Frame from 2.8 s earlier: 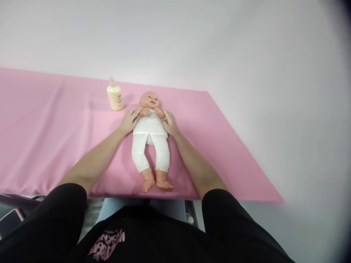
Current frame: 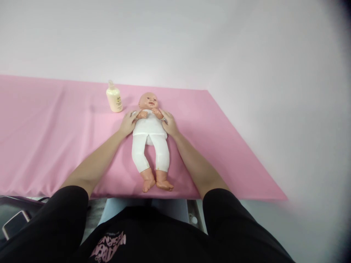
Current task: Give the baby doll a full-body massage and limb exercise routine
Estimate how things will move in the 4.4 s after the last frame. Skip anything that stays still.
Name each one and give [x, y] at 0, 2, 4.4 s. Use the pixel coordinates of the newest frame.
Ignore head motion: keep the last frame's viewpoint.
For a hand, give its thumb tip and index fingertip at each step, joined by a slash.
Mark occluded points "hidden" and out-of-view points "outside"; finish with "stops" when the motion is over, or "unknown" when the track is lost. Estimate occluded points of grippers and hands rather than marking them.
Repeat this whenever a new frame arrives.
left hand: [137, 119]/[140, 111] [125, 109]/[123, 103] [133, 113]/[126, 103]
right hand: [162, 120]/[157, 109] [171, 115]/[179, 103] [167, 115]/[169, 104]

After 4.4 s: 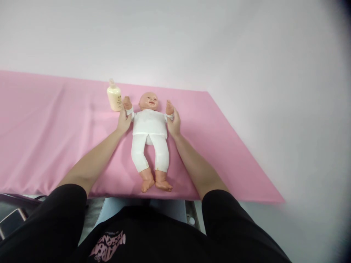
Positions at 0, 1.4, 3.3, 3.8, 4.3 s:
right hand: [167, 115]/[169, 105] [180, 113]/[191, 108] [179, 115]/[189, 110] [175, 114]/[188, 108] [166, 114]/[173, 102]

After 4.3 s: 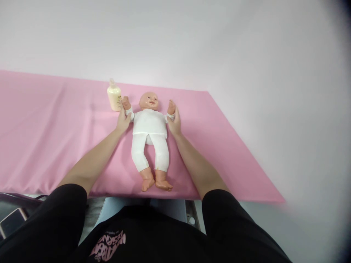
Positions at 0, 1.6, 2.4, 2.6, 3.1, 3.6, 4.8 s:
left hand: [133, 111]/[124, 101] [125, 110]/[120, 108] [134, 114]/[129, 104] [137, 120]/[141, 111] [136, 120]/[141, 111] unknown
right hand: [166, 114]/[173, 102] [178, 116]/[187, 110] [169, 114]/[178, 102] [162, 120]/[157, 112] [163, 121]/[156, 111] [168, 114]/[174, 103] [173, 113]/[184, 102]

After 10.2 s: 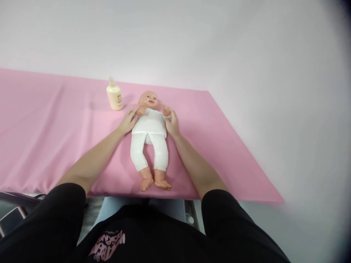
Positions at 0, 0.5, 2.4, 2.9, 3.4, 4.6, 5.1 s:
left hand: [140, 116]/[140, 108] [141, 118]/[142, 111] [113, 108]/[113, 106] [112, 107]/[113, 106] [123, 106]/[123, 101] [126, 106]/[125, 102] unknown
right hand: [165, 118]/[165, 108] [163, 121]/[157, 112] unknown

